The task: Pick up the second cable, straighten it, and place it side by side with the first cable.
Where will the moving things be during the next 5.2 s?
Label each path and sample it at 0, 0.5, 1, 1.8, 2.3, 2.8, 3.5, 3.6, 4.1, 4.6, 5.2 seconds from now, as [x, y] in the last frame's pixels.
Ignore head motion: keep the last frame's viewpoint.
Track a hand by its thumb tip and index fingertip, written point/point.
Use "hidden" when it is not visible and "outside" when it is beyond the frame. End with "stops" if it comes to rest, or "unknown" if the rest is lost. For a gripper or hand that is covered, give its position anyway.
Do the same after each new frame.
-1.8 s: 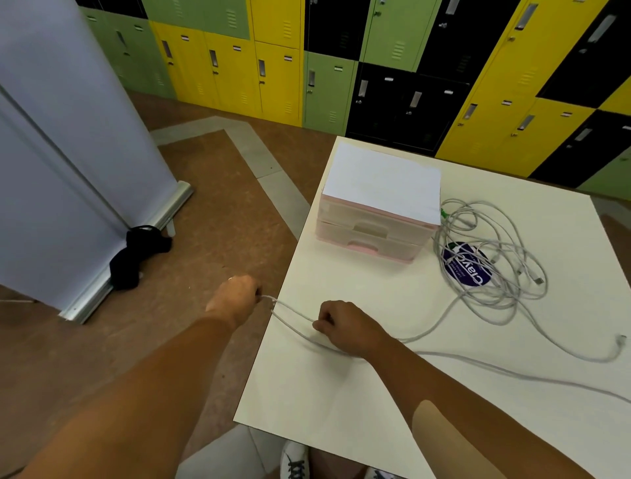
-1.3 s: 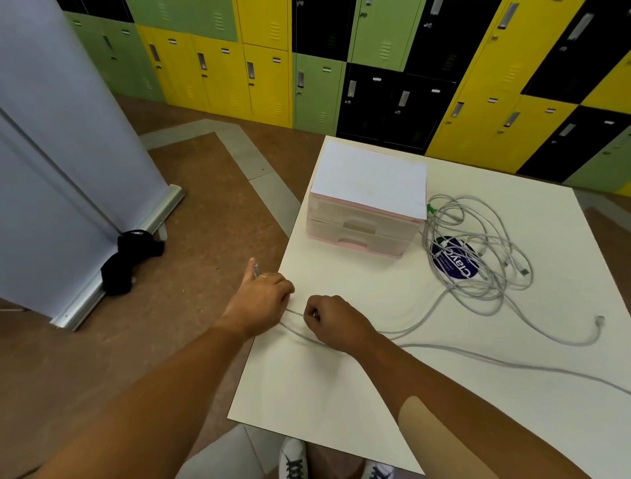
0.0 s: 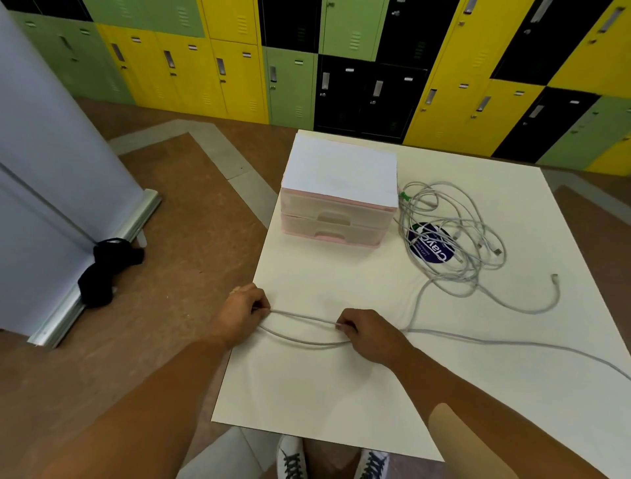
white charging cable: [434, 333] [434, 333] [434, 333] [434, 333] [423, 328] [427, 328] [444, 330] [444, 329] [434, 327] [428, 327] [460, 329]
white charging cable: [419, 295] [422, 304] [419, 312] [460, 334] [423, 332] [431, 332] [449, 331] [448, 330] [441, 329] [439, 329] [473, 331]
left hand: [264, 313]/[267, 315] [262, 310]/[266, 314] [360, 334]/[354, 327] [347, 325]/[349, 329] [346, 325]/[349, 330] [420, 332]/[418, 324] [432, 326]/[433, 328] [433, 326]/[434, 328] [430, 326]/[433, 327] [431, 325]/[433, 326] [477, 326]/[474, 311]
right hand: [343, 324]/[342, 331] [360, 331]/[361, 335] [361, 327]/[361, 331] [400, 326]/[416, 335] [445, 332]/[450, 338] [447, 334]/[449, 337] [468, 327]/[480, 337] [474, 330]/[477, 336] [513, 342]/[515, 347] [532, 344]/[543, 354] [548, 347]/[547, 351]

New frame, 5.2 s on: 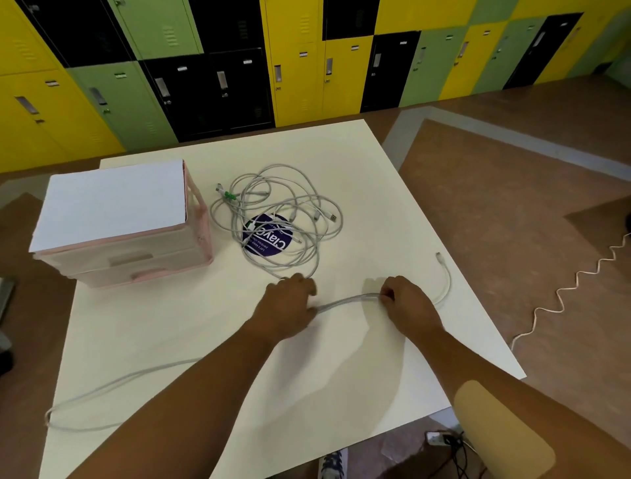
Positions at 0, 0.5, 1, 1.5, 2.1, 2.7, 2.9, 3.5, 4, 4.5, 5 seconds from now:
white charging cable: [317, 309] [295, 315] [291, 316] [280, 324] [282, 324] [288, 319] [291, 314] [288, 312] [286, 315] [299, 319] [312, 311]
white charging cable: [317, 311] [294, 321] [291, 322] [279, 328] [282, 327] [287, 323] [291, 318] [287, 316] [286, 317] [299, 321] [311, 299]
left hand: [316, 306]/[312, 291] [370, 291]/[372, 295] [378, 296]/[377, 301] [371, 302]/[369, 303] [370, 299]/[367, 300] [378, 298]/[370, 297] [404, 286]/[395, 280] [398, 286]/[398, 289] [411, 311]/[399, 299] [407, 276]/[399, 278] [417, 269]/[403, 277]
right hand: [386, 295]/[385, 300] [385, 291]/[381, 294] [402, 298]/[416, 309] [435, 305]/[432, 309] [454, 292]/[447, 296] [447, 275]/[451, 282] [446, 273]/[449, 277] [438, 297]/[463, 312] [446, 312]/[452, 315] [459, 275]/[461, 281] [462, 266]/[466, 277]

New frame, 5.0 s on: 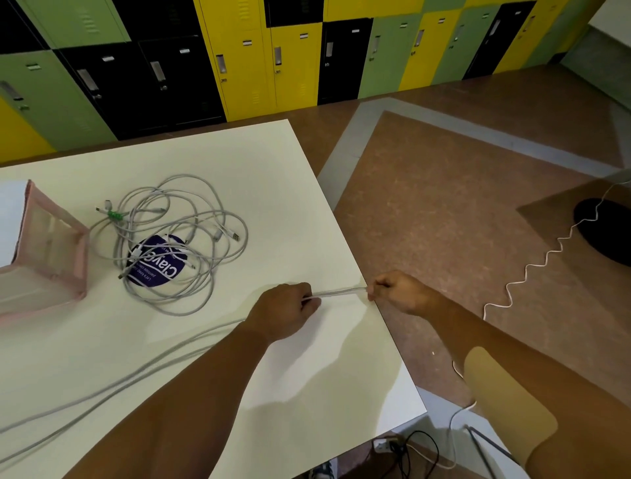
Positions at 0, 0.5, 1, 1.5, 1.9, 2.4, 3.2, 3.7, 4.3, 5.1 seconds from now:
white charging cable: [187, 356] [192, 344] [196, 345] [201, 347] [186, 348] [175, 362] [219, 337] [188, 346] [171, 354] [197, 334]
white charging cable: [187, 341] [192, 339] [196, 349] [201, 352] [186, 359] [173, 367] [216, 341] [184, 352] [163, 354] [188, 336]
left hand: [316, 296]/[302, 305] [308, 290]/[301, 302] [292, 311]/[295, 318] [301, 300]/[296, 309] [258, 315]/[259, 320] [217, 335]/[218, 343] [169, 353]/[178, 350] [125, 369]/[135, 367] [67, 393]/[75, 401] [5, 420]/[15, 422]
right hand: [369, 289]/[371, 301] [378, 283]/[384, 293] [387, 290]/[384, 294] [316, 305]/[311, 297] [325, 295]/[324, 299] [325, 302]/[318, 299] [234, 331]/[239, 334] [192, 348]/[189, 333] [133, 364]/[138, 372] [15, 406]/[27, 390]

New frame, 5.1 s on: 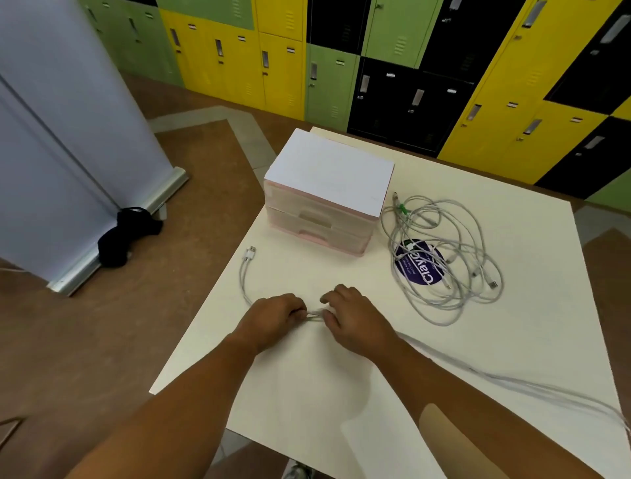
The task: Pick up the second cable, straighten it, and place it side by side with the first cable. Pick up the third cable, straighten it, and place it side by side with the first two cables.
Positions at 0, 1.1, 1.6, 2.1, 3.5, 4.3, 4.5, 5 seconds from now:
white charging cable: [399, 336] [387, 338] [403, 349] [393, 350] stops
white charging cable: [399, 334] [387, 334] [403, 347] [394, 346] stops
white charging cable: hidden hidden hidden hidden [530, 182] [530, 157] [551, 141] [481, 223]
tangled bunch of white cables: [441, 255] [441, 255] [441, 255] [441, 255] [469, 229] [477, 235] [458, 255] [447, 256]
left hand: [304, 311]/[303, 315] [226, 282]/[231, 279] [232, 298]/[235, 276] [354, 288]/[360, 278] [457, 232]/[457, 237] [530, 170]/[527, 184] [566, 158]/[556, 173] [489, 205]/[497, 219]
right hand: [325, 310]/[323, 301] [318, 306]/[307, 303] [326, 318]/[323, 308] [407, 296]/[407, 292] [597, 150]/[596, 157] [575, 195]/[590, 191] [514, 213]/[528, 198] [482, 250]/[492, 234]

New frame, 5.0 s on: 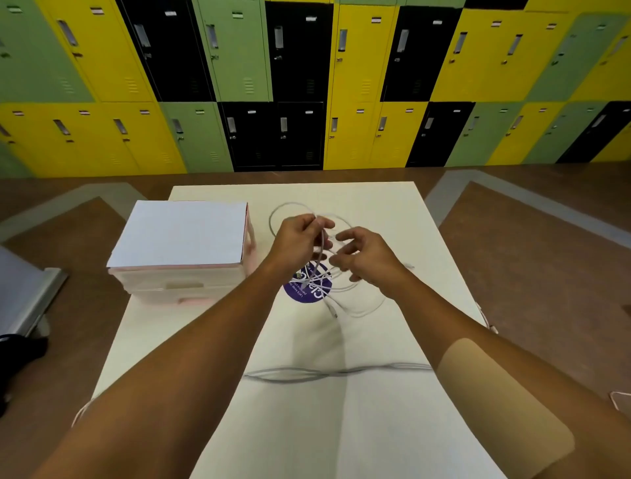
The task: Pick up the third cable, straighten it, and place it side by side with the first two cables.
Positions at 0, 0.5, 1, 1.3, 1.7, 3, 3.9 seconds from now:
white charging cable: [321, 237] [332, 322] [350, 338] [344, 355] [349, 364] [268, 376] [279, 372]
tangled bunch of white cables: [323, 269] [316, 254] stops
left hand: [320, 221]/[332, 230] [310, 289]/[304, 308] [295, 300]/[270, 320] [251, 310]/[256, 321] [184, 326]/[184, 339] [71, 407]/[69, 416] [149, 375]/[151, 377]
right hand: [331, 260]/[336, 243] [323, 277]/[305, 253] [301, 297]/[305, 302] [278, 300]/[289, 307] [214, 329]/[215, 330] [156, 360]/[152, 364] [198, 363]/[199, 366]

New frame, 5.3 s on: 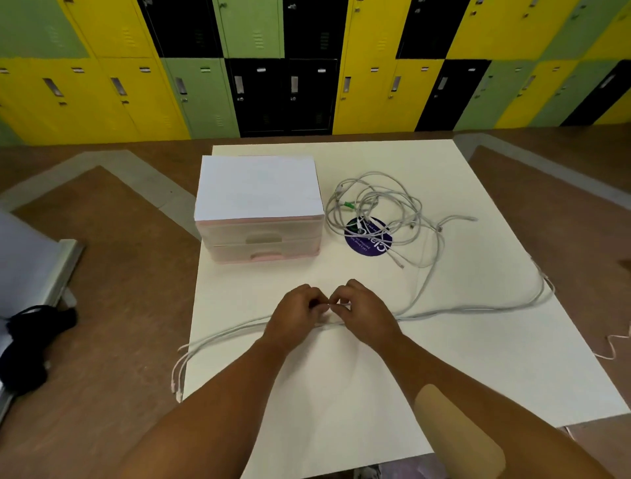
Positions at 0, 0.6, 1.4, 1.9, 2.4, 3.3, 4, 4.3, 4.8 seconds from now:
white charging cable: [396, 315] [361, 309] [375, 308] [393, 307] [391, 309] [405, 300] [389, 315] stops
left hand: [324, 306]/[327, 307] [321, 312]/[325, 313] [332, 311]/[333, 308] [385, 308]/[391, 309] [380, 312]/[385, 312] [409, 302]/[400, 299] [449, 305]/[449, 305] [443, 311]/[447, 312] [451, 310]/[449, 308]
right hand: [333, 305]/[332, 304] [364, 306]/[372, 312] [392, 307]/[397, 311] [405, 308]/[395, 306] [436, 303]/[429, 303] [460, 290]/[458, 293] [477, 294]/[467, 294] [512, 295]/[502, 296] [532, 288]/[527, 283]

